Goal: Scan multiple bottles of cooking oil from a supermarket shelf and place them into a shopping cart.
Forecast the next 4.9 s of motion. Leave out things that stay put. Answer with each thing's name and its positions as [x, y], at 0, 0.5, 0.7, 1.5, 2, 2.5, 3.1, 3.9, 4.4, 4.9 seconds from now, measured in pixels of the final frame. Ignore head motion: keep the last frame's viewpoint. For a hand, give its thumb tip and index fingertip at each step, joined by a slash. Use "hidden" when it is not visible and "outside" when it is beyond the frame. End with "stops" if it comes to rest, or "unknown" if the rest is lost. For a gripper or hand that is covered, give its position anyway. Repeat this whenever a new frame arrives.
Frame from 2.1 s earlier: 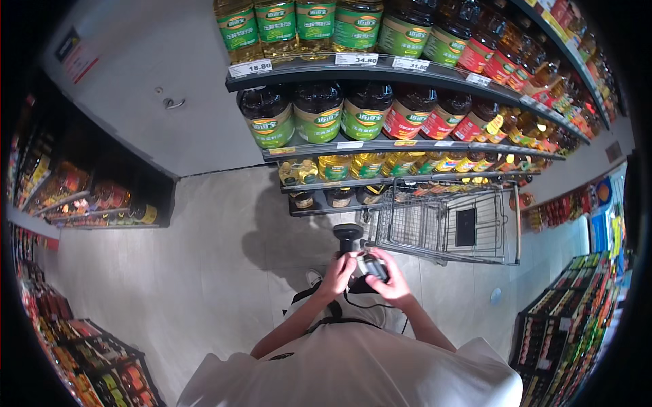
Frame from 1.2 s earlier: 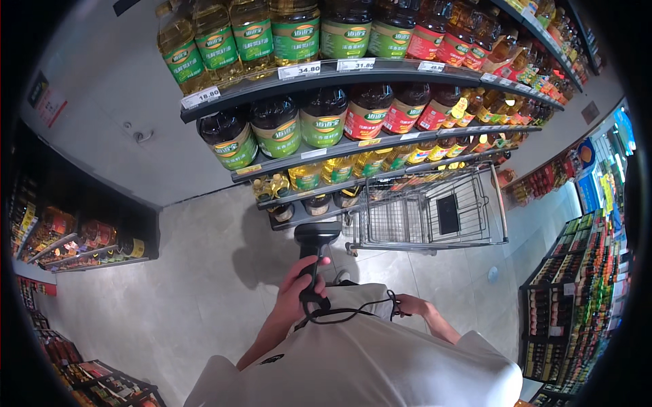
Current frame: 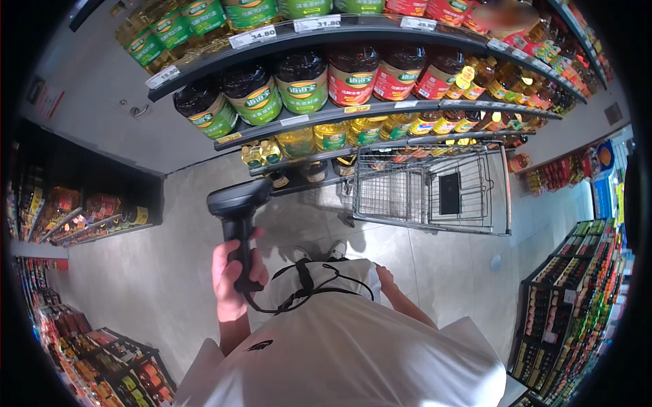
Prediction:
black handheld barcode scanner: [238, 214] [345, 184] [368, 190] [359, 219] [302, 216] [395, 246] [462, 219] [441, 181] [447, 174] [448, 170]
small yellow oil bottle with green label: [140, 42] [140, 42] [140, 42] [113, 70] [250, 149] [355, 177] [406, 202] [428, 183] [437, 172] [439, 165]
left hand: [232, 265]/[233, 237] [339, 233]/[315, 188] [248, 161]/[227, 131] [95, 77]/[101, 66] [238, 150]/[241, 137] [348, 176]/[351, 160] [404, 217]/[398, 187] [405, 200]/[402, 180] [340, 242]/[328, 244] [352, 209]/[344, 213]
right hand: [371, 274]/[373, 268] [327, 198]/[325, 191] [352, 201]/[353, 185] [340, 223]/[345, 213] [288, 242]/[290, 229] [384, 268]/[386, 260] [451, 232]/[448, 216] [436, 181]/[432, 185] [443, 172]/[439, 172] [444, 169]/[442, 166]

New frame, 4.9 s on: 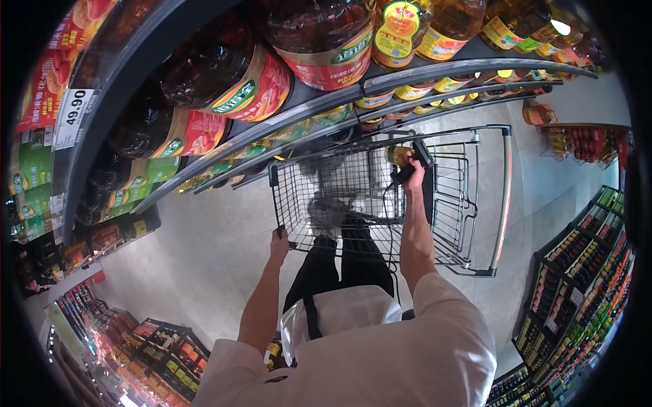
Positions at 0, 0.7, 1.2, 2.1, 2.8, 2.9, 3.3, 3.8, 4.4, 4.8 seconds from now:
black handheld barcode scanner: [417, 161] [421, 192] [406, 258] [374, 298] [254, 346] [269, 353] [272, 369] [291, 356] [301, 355] [307, 356]
large yellow oil bottle with green label: [27, 196] [27, 196] [42, 145] [22, 230] [176, 322] [182, 331] [209, 268] [235, 228] [251, 232] [253, 233]
metal wire shopping cart: [382, 195] [397, 198] stops
left hand: [283, 230]/[280, 230] [157, 236]/[153, 228] unknown
right hand: [409, 160]/[409, 153] [425, 190]/[421, 186] [397, 259]/[401, 243] [362, 297]/[367, 284] [248, 353]/[242, 333] [261, 358]/[254, 338] [258, 373]/[255, 354] [289, 371]/[286, 366] [301, 372]/[301, 369] [304, 372]/[303, 365]

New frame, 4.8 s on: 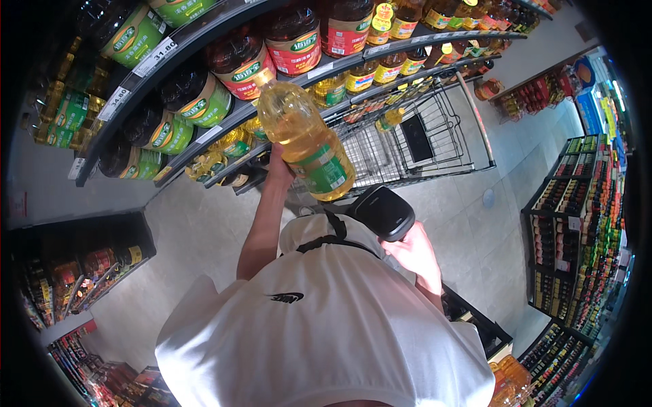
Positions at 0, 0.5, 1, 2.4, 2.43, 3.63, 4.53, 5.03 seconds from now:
black handheld barcode scanner: [383, 214] [446, 147] [451, 158] [405, 122] [407, 121] [426, 191] [408, 154] [467, 170]
large yellow oil bottle with green label: [307, 140] [363, 176] [409, 185] [392, 132] stops
dark oil bottle with green label: hidden hidden hidden hidden hidden outside [170, 2] [398, 134]
left hand: [272, 143]/[294, 128] [353, 191]/[361, 152] [391, 207]/[403, 174] [324, 275]/[315, 273] [323, 273]/[313, 271] unknown
right hand: [383, 243]/[381, 233] [442, 167]/[420, 145] [450, 173]/[438, 168] [402, 123]/[399, 126] [402, 123]/[399, 126] [417, 193]/[417, 190] [399, 175]/[381, 156] [465, 184]/[455, 167]

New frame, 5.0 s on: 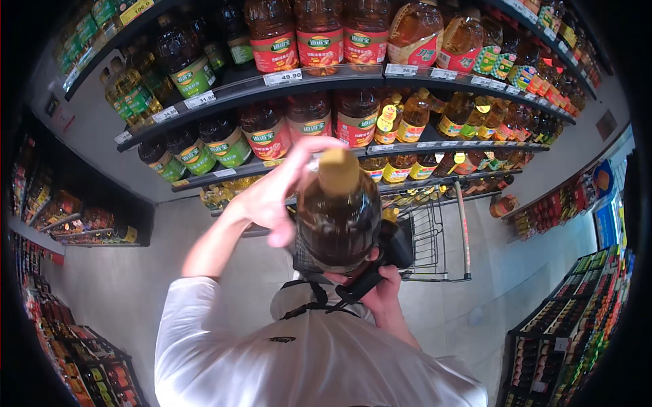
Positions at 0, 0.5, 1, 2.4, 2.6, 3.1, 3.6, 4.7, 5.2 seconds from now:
black handheld barcode scanner: [386, 258] [405, 276] [400, 279] [390, 241] [396, 237] [392, 248] [386, 252] [388, 246] [402, 261]
dark oil bottle with green label: [338, 216] [327, 199] [320, 205] [375, 254] [384, 252] [393, 259] [382, 265] [382, 257] [386, 256]
left hand: [306, 255]/[340, 145] [293, 201]/[318, 186] [297, 209]/[316, 190] [293, 274]/[296, 274] [274, 293]/[277, 294] [254, 309]/[256, 310] [233, 278]/[235, 281] [276, 228]/[272, 221] [265, 28]/[234, 30]
right hand: [381, 271]/[372, 253] [392, 301]/[388, 289] [394, 302]/[395, 302] [384, 247]/[382, 245] [390, 239]/[388, 237] [390, 244]/[388, 243] [381, 247]/[382, 246] [383, 246]/[382, 245] [398, 268]/[398, 268]

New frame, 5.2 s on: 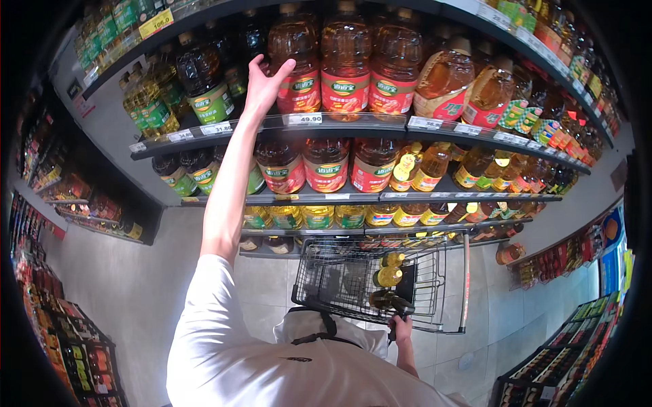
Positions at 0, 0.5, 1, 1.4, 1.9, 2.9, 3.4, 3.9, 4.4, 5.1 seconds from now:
black handheld barcode scanner: [399, 309] [397, 324] [396, 330] [403, 331] [431, 312] [460, 296] [481, 289] [457, 308] [445, 319] [479, 325]
amber oil bottle with red label: [345, 66] [345, 66] [345, 66] [349, 65] [356, 70] [386, 195] [408, 245] [400, 257] [396, 254] [453, 260]
metal wire shopping cart: [375, 285] [375, 285] [375, 285] [375, 285] [375, 285] [374, 275] [390, 283] [435, 287] stops
left hand: [290, 64]/[259, 59] [302, 40]/[291, 39] [307, 34]/[274, 31] [378, 35]/[342, 35] [374, 25]/[335, 37] [363, 121]/[351, 109] [382, 218]/[366, 186] [359, 205]/[364, 199] [368, 201]/[373, 199] [442, 255]/[435, 243]
right hand: [393, 316]/[394, 315] [390, 326]/[391, 325] [386, 328]/[387, 329] [392, 331]/[393, 332] [420, 318]/[421, 318] [454, 302]/[452, 298] [476, 293]/[476, 291] [453, 322]/[455, 306] [439, 334]/[443, 324] [476, 334]/[477, 333]

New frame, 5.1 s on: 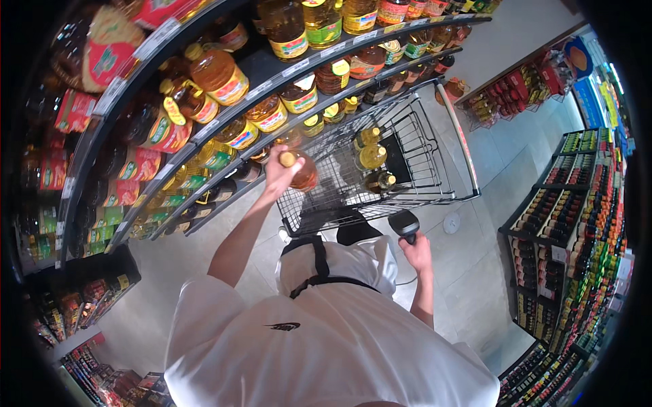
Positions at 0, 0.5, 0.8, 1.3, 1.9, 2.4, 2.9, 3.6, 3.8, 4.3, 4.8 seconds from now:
black handheld barcode scanner: [404, 226] [441, 238] [435, 246] [453, 209] [460, 171] [458, 162] [426, 184] [417, 213] [394, 194] [377, 220] [410, 201]
amber oil bottle with red label: [298, 171] [352, 138] [361, 134] [355, 129] stops
amber oil jug with handle and red-gold label: [107, 51] [107, 51] [107, 51] [107, 51] [107, 51] [107, 51] [105, 33] [81, 77] [180, 130] [294, 139] [320, 138]
metal wire shopping cart: [367, 168] [367, 168] [367, 168] [367, 168] [370, 153] [378, 139] stops
left hand: [300, 159]/[285, 149] [353, 145]/[338, 137] [365, 144]/[349, 135] [317, 184]/[296, 173] [303, 198]/[283, 192] [122, 72]/[99, 80] unknown
right hand: [401, 240]/[406, 236] [435, 249]/[438, 250] [430, 256]/[432, 257] [445, 212]/[444, 208] [450, 171]/[451, 171] [447, 165]/[449, 163] [413, 185]/[415, 182] [405, 216]/[407, 211] [382, 212]/[384, 209] [376, 249]/[375, 233] [413, 226]/[413, 216]

